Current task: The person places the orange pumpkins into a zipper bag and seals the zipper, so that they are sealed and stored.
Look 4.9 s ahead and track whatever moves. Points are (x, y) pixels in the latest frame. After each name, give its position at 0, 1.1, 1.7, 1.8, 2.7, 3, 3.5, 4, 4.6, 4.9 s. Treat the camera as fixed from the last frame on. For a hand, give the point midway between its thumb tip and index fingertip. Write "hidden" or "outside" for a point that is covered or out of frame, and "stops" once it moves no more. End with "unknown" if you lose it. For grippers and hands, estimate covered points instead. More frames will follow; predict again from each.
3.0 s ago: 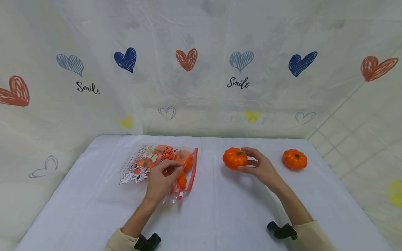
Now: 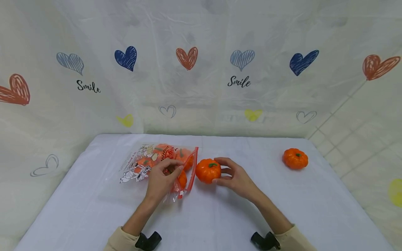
small orange pumpkin: (208, 171) (198, 178) (194, 181) (193, 181) (190, 181) (188, 181) (186, 181) (184, 181) stops
right hand: (218, 170) (207, 177) (204, 181) (204, 180) (200, 180) (199, 179) (198, 181) (196, 180) (193, 182) (193, 183)

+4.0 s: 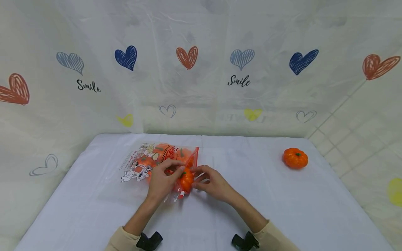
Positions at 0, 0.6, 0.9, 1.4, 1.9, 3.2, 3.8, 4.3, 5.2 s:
right hand: (197, 179) (194, 181) (193, 182) (194, 182) (204, 176) (230, 164) (243, 156) (253, 152) (277, 148)

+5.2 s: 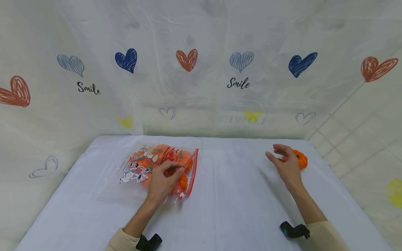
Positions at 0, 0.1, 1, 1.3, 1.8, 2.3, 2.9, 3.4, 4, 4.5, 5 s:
small orange pumpkin: (296, 160) (296, 160) (296, 160) (296, 160) (296, 160) (296, 160) (295, 160) (293, 159) (287, 157) (279, 156) (271, 156)
right hand: (276, 150) (279, 149) (297, 148) (300, 149) (303, 152) (306, 155) (307, 159) (304, 158) (296, 156) (290, 155) (281, 156)

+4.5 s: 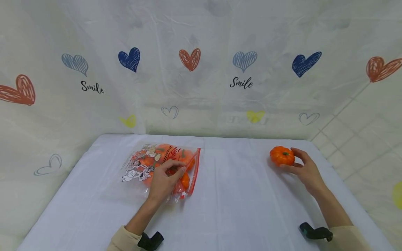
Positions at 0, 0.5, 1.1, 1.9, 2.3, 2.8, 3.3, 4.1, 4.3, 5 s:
small orange pumpkin: (282, 156) (274, 156) (267, 158) (255, 159) (247, 162) (236, 164) (229, 166) (217, 172) (215, 174) (207, 176)
right hand: (292, 156) (283, 156) (276, 158) (266, 160) (257, 164) (246, 166) (239, 167) (228, 173) (226, 174) (218, 176)

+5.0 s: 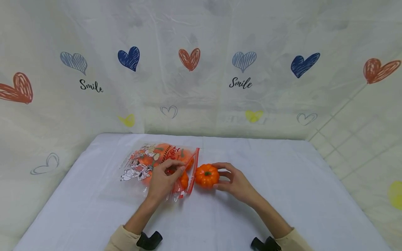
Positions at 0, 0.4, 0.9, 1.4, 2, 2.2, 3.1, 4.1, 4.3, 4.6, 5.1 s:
small orange pumpkin: (207, 176) (204, 178) (200, 179) (195, 180) (190, 180) (190, 180) (187, 180) (185, 180) (183, 180) stops
right hand: (217, 176) (214, 177) (210, 178) (205, 179) (202, 179) (201, 179) (199, 180) (195, 179) stops

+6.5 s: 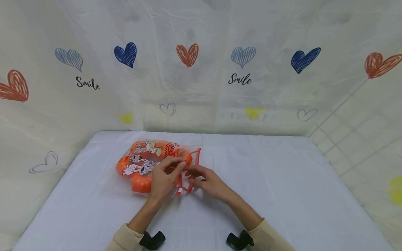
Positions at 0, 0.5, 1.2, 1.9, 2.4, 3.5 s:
left hand: (190, 162) (191, 157) (193, 157) (192, 186) (188, 191) (185, 181)
right hand: (192, 176) (208, 168) (216, 164) (205, 167) (192, 179) (189, 180)

